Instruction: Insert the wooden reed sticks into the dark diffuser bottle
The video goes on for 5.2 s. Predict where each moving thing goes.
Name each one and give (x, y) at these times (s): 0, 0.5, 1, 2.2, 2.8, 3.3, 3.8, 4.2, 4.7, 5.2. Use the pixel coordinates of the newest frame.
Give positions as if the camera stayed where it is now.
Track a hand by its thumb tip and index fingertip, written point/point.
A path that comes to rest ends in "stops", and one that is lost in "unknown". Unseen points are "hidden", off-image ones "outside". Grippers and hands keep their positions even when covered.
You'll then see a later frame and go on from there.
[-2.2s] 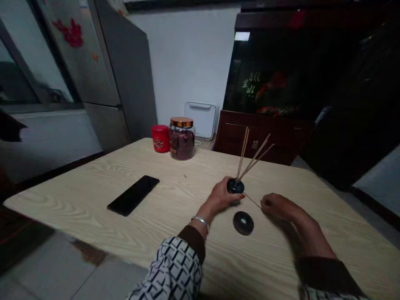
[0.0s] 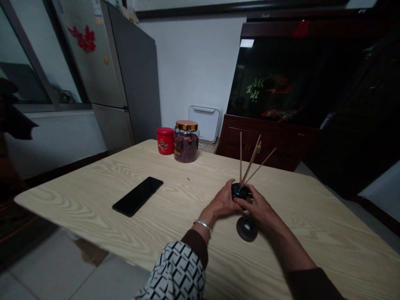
dark glass diffuser bottle: (240, 193) (238, 181) (244, 184) (244, 184) (237, 181) (238, 181) (237, 180) (238, 188) (238, 199) (236, 198)
round dark bottle cap: (247, 228) (247, 228) (247, 228) (247, 228) (247, 228) (247, 228) (247, 228) (247, 228) (254, 223) (242, 181)
bunch of wooden reed sticks: (251, 163) (249, 152) (253, 151) (253, 151) (245, 147) (274, 191) (276, 202) (278, 212) (281, 224) (281, 224)
left hand: (246, 210)/(236, 180) (230, 196)/(230, 184) (234, 196)/(235, 185) (239, 172)/(235, 134) (243, 190)/(235, 173) (239, 190)/(230, 173) (236, 191)/(231, 174) (243, 202)/(239, 182) (243, 212)/(239, 192) (243, 212)/(238, 193)
right hand: (238, 198)/(240, 186) (236, 182)/(240, 174) (259, 198)/(255, 191) (358, 181)/(335, 141) (237, 161)/(235, 166) (282, 201)/(285, 207) (245, 184)/(248, 168) (236, 190)/(236, 178) (250, 236)/(243, 211) (239, 186)/(247, 181)

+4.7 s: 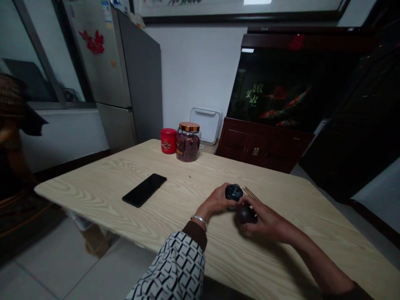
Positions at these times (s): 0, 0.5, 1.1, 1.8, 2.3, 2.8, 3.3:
round dark bottle cap: (246, 214) (238, 178) (234, 180) (233, 181) (236, 180) (235, 179) (238, 182)
left hand: (238, 205)/(234, 188) (237, 205)/(234, 189) (236, 205)/(235, 188) (237, 204)/(234, 187) (237, 204)/(234, 188) (234, 200)/(232, 181) (231, 185)/(220, 191)
right hand: (243, 224)/(237, 204) (235, 182)/(241, 178) (226, 181)/(236, 175) (234, 179)/(233, 164) (234, 187)/(230, 176) (233, 184)/(231, 175) (263, 185)/(269, 203)

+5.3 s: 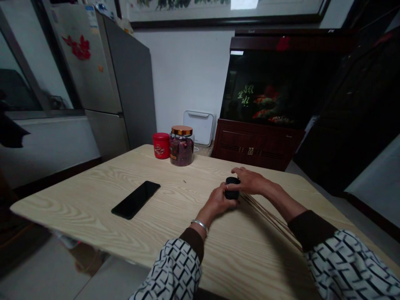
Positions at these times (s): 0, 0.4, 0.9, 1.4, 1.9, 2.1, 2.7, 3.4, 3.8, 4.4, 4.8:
round dark bottle cap: (233, 181) (232, 181) (232, 180) (247, 172) (241, 221) stops
wooden reed stick: hidden hidden hidden hidden hidden hidden (273, 193) (251, 160) (247, 164) (243, 162) (243, 162)
wooden reed stick: hidden hidden hidden hidden hidden hidden hidden hidden hidden (269, 207) (271, 182)
right hand: (227, 187)/(231, 173) (228, 189)/(228, 172) (229, 188)/(230, 180) (245, 183)/(243, 168) (240, 229)/(245, 213) (262, 219)/(263, 213) (273, 198)/(275, 201) (241, 173)/(242, 174) (238, 180)/(238, 182) (273, 208)/(273, 209) (275, 187)/(275, 189)

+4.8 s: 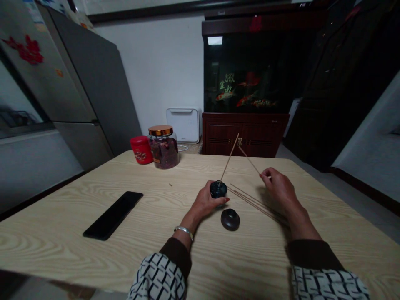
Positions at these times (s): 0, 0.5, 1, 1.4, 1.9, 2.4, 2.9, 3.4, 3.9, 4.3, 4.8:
wooden reed stick: (258, 172) (259, 160) (233, 157) stops
wooden reed stick: hidden hidden hidden hidden (256, 200) (261, 176) (266, 153) (235, 154) (238, 157) stops
wooden reed stick: hidden hidden hidden hidden hidden hidden hidden hidden hidden (257, 205) (269, 167)
right hand: (262, 176)/(263, 178) (252, 163)/(254, 160) (223, 173)/(223, 171) (247, 181)/(247, 182) (259, 199)/(259, 201) (261, 177)/(262, 178) (253, 160)/(257, 158) (227, 167)/(229, 167) (243, 177)/(243, 178) (259, 206)/(258, 207) (264, 174)/(267, 171)

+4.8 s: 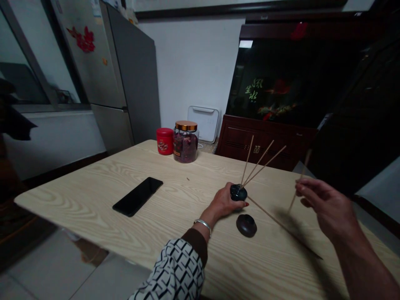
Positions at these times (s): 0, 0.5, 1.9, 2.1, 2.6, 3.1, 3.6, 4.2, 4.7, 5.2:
wooden reed stick: (300, 181) (279, 162) hidden hidden hidden hidden hidden hidden hidden hidden
wooden reed stick: hidden hidden (289, 193) (300, 169) (279, 155) (253, 162) hidden hidden hidden hidden
wooden reed stick: (281, 225) (281, 225) (281, 225) (281, 225) (281, 225) (281, 225) (276, 220) (293, 169) (264, 160) hidden
right hand: (295, 188)/(296, 184) (274, 164)/(278, 163) (289, 198)/(287, 194) (294, 176)/(296, 174) (269, 163)/(272, 162) (248, 180)/(247, 181) (276, 216)/(273, 219) (288, 178)/(289, 176) (253, 171)/(256, 172) (250, 195)/(250, 196)

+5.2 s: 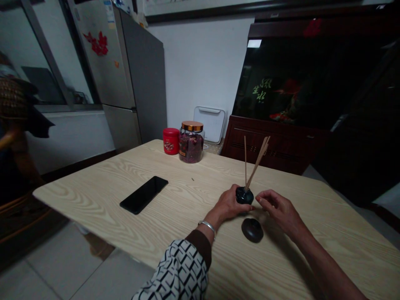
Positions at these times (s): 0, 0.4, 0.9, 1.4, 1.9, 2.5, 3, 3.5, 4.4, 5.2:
dark glass diffuser bottle: (244, 197) (245, 198) (243, 179) (245, 178) (245, 178) (245, 178) (245, 178) (241, 185) (240, 192) (240, 192)
round dark bottle cap: (252, 229) (252, 229) (252, 229) (252, 229) (252, 229) (252, 229) (252, 229) (252, 229) (252, 229) (252, 172)
bunch of wooden reed sticks: (256, 165) (256, 165) (256, 152) (256, 148) (256, 148) (256, 148) (256, 148) (255, 157) (279, 211) (268, 211)
left hand: (255, 210)/(243, 192) (253, 215)/(244, 189) (236, 201)/(232, 181) (236, 198)/(238, 191) (321, 105)/(301, 47) (269, 175)/(260, 127) (241, 179)/(236, 169) (245, 198)/(233, 176) (250, 204)/(241, 186) (250, 204)/(240, 186)
right hand: (257, 198)/(257, 200) (251, 210)/(255, 195) (241, 179)/(245, 172) (255, 199)/(253, 195) outside (384, 175)/(368, 125) (262, 177)/(260, 173) (237, 185)/(241, 177) (281, 217)/(284, 219) (251, 171)/(255, 166)

